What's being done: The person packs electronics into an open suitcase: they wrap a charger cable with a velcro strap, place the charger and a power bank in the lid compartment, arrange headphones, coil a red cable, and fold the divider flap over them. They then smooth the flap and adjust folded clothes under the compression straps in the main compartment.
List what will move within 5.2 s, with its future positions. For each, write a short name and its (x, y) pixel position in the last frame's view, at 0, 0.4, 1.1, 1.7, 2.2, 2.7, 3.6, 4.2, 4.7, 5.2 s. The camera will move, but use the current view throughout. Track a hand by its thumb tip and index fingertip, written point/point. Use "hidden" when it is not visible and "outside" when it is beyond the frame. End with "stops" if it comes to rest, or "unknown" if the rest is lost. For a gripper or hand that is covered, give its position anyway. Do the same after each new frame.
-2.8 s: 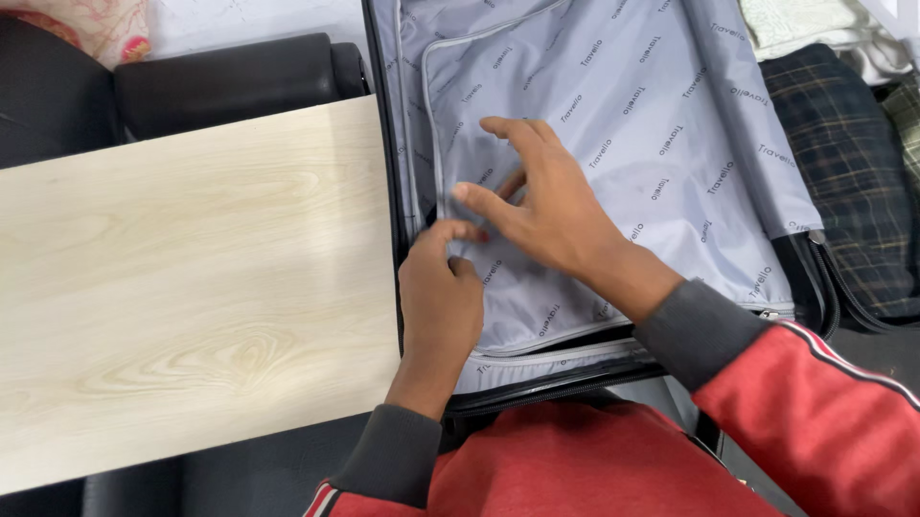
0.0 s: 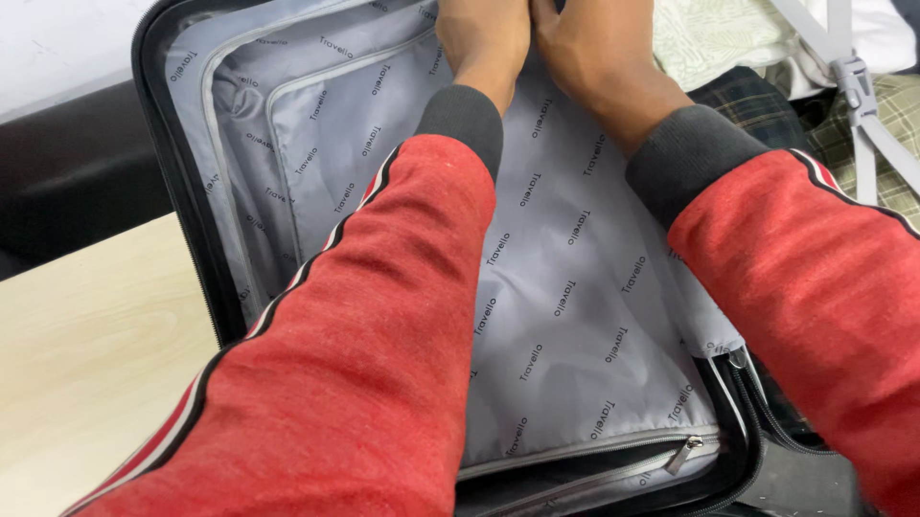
gray zippered divider flap: (503, 258) (505, 266) (474, 253) (479, 276) (491, 282) (504, 271) (505, 271) (478, 300) (446, 323) (418, 349)
left hand: outside (515, 2)/(510, 1) (595, 423)/(584, 399) (529, 456)/(529, 424) (651, 464)/(641, 420) (701, 454)/(673, 445) (642, 460)/(622, 461) (505, 471)/(491, 472) (400, 490)/(390, 491) outside/(249, 485)

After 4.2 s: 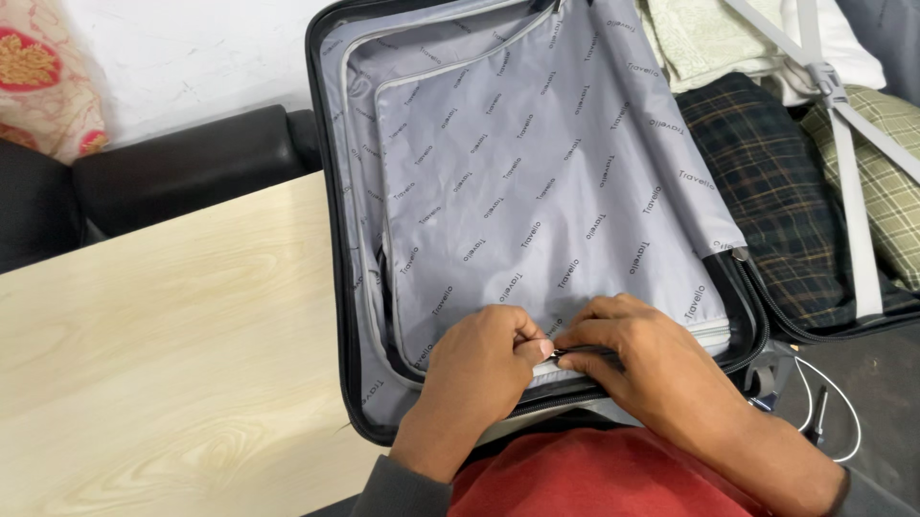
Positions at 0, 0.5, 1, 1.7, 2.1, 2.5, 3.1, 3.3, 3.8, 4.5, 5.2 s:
gray zippered divider flap: (532, 194) (509, 194) (477, 212) (474, 215) (487, 228) (499, 215) (500, 183) (496, 175) (503, 190) (502, 184) (508, 184)
left hand: (549, 344)/(535, 352) (458, 351)/(448, 355) (403, 363)/(344, 307) (402, 415)/(365, 320) (397, 396)/(358, 338) (391, 329)/(356, 254) (372, 240)/(337, 153) (366, 248)/(342, 147) (346, 257)/(346, 169) stops
right hand: (569, 365)/(563, 344) (472, 372)/(471, 355) (407, 356)/(416, 347) (397, 339)/(399, 333) (383, 321)/(387, 317) (377, 245)/(380, 241) (358, 163)/(365, 161) (361, 136)/(368, 135) (364, 111)/(369, 111) (372, 81)/(382, 85) (468, 56)/(472, 62)

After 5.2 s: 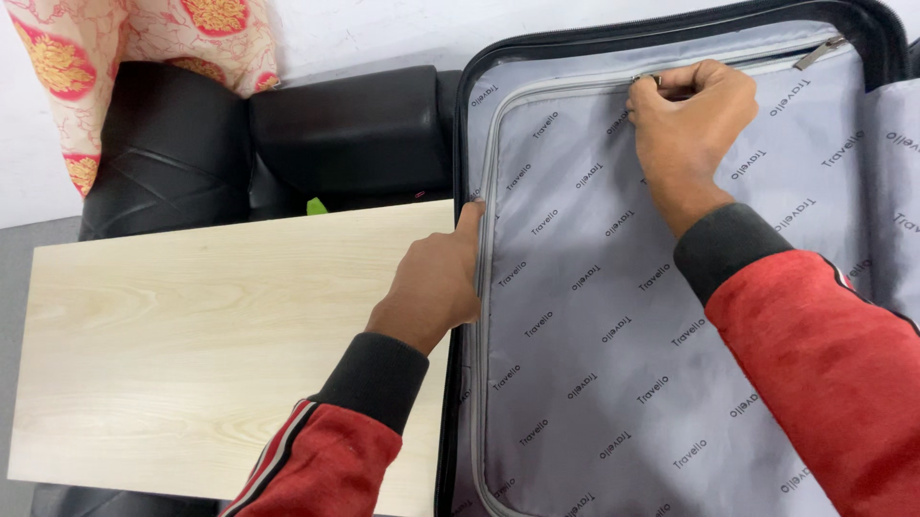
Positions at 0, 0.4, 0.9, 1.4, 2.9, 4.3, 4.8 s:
black hard-shell suitcase: (726, 266) (726, 266) (726, 266) (726, 266) (786, 365) outside outside
gray zippered divider flap: (676, 280) (679, 280) (675, 285) outside stops
left hand: (463, 313)/(475, 204) (462, 306)/(472, 201) (462, 303)/(469, 203) (471, 333)/(482, 249) outside/(549, 471) outside/(607, 490) outside
right hand: (647, 80)/(650, 88) (785, 56)/(787, 71) (811, 68)/(813, 71) (676, 146)/(729, 97) (636, 483)/(656, 450) outside outside

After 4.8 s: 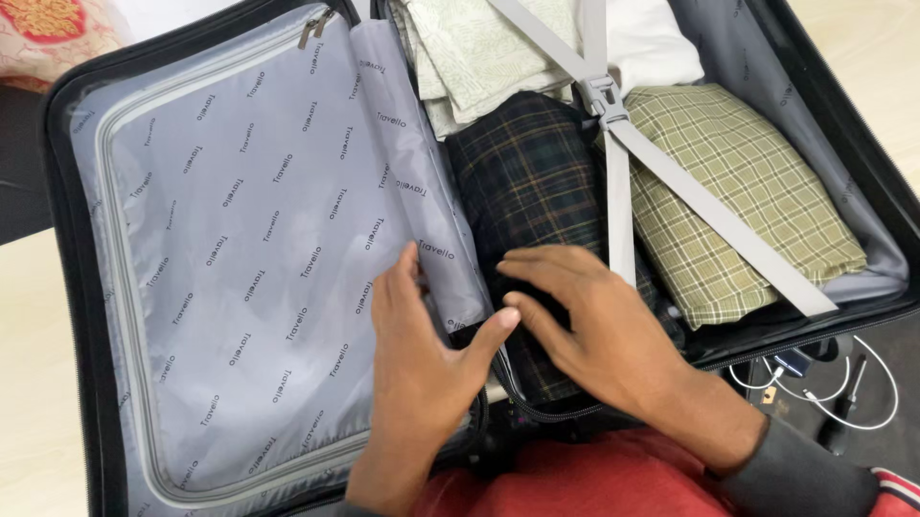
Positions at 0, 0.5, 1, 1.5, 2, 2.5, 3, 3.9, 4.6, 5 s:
gray buckled compression straps: (605, 101) (605, 101) (605, 101) (615, 133) (608, 139) (624, 143) (599, 138) stops
green checked folded garment: (733, 201) (733, 201) (733, 201) (733, 201) (733, 201) (733, 201) (733, 201) (697, 237) (699, 228) (691, 238)
left hand: (506, 322)/(408, 251) (504, 297)/(440, 231) (476, 320)/(469, 294) (608, 270)/(605, 263) (618, 394)/(610, 359) (605, 403)/(602, 359) (683, 273)/(592, 252) (613, 201)/(571, 196) (631, 189)/(581, 166) (649, 202)/(599, 170)
right hand: (516, 307)/(508, 267) (558, 288)/(584, 202) (659, 237)/(664, 200) (690, 205)/(678, 218) (732, 299)/(717, 296) (752, 327)/(736, 319) (688, 157)/(688, 122) (585, 165)/(603, 134) (622, 148)/(636, 95) (634, 198)/(644, 132)

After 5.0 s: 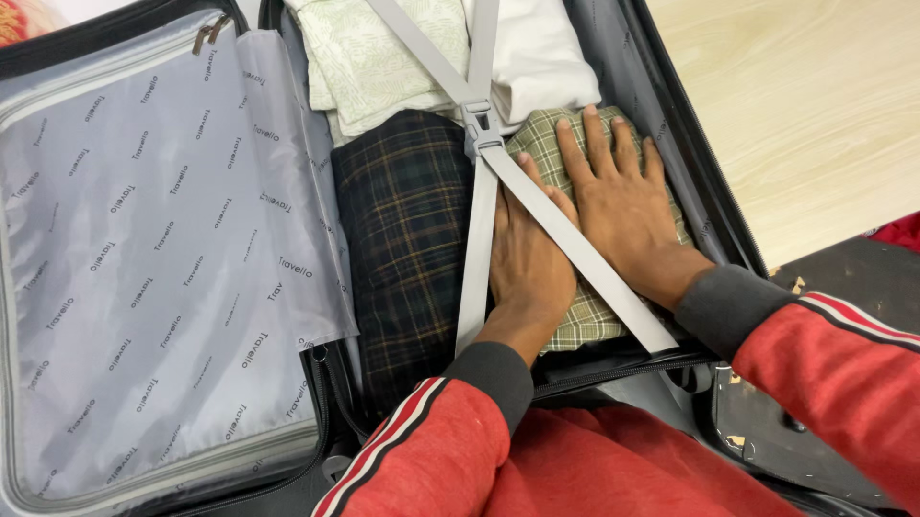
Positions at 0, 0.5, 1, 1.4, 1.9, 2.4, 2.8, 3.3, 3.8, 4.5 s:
green checked folded garment: (597, 230) (606, 229) (597, 212) (599, 216) (599, 208) (607, 206) stops
dark plaid folded garment: (410, 256) (410, 256) (410, 256) (410, 256) (410, 256) (410, 256) (410, 256) (443, 255) (434, 257) (435, 260)
left hand: (556, 192)/(516, 157) (600, 268)/(572, 188) (571, 326)/(584, 216) (623, 338)/(588, 212) (615, 332)/(589, 209) (580, 283)/(565, 233) (448, 258)/(424, 207) (449, 189)/(415, 133) (430, 129)/(402, 140) (409, 111)/(394, 154)
right hand: (549, 187)/(565, 121) (590, 256)/(582, 171) (633, 263)/(573, 185) (673, 276)/(606, 199) (667, 262)/(598, 188) (623, 226)/(624, 153) (457, 252)/(455, 193) (435, 175)/(464, 125) (409, 100)/(430, 125) (423, 102)/(437, 141)

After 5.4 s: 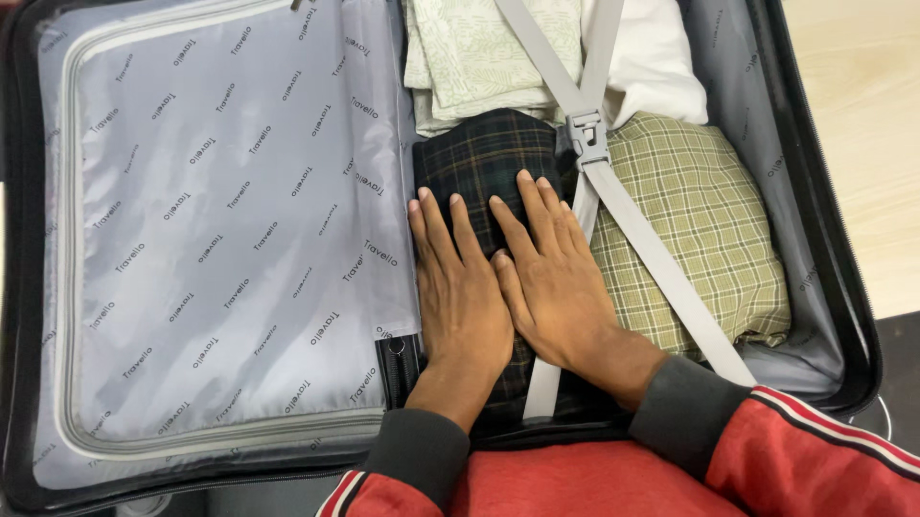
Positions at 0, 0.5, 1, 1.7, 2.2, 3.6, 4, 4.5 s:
dark plaid folded garment: (496, 266) (500, 267) (507, 263) (506, 265) (537, 275) stops
left hand: (498, 257)/(445, 196) (500, 393)/(496, 248) (466, 391)/(506, 264) (499, 383)/(519, 267) (500, 102)/(494, 17) (518, 135)/(487, 83) (687, 210)/(665, 125) (686, 211)/(663, 131)
right hand: (499, 258)/(497, 197) (528, 398)/(530, 231) (526, 417)/(520, 245) (517, 377)/(505, 251) (504, 94)/(524, 30) (575, 131)/(571, 108) (690, 163)/(725, 103) (719, 82)/(760, 40)

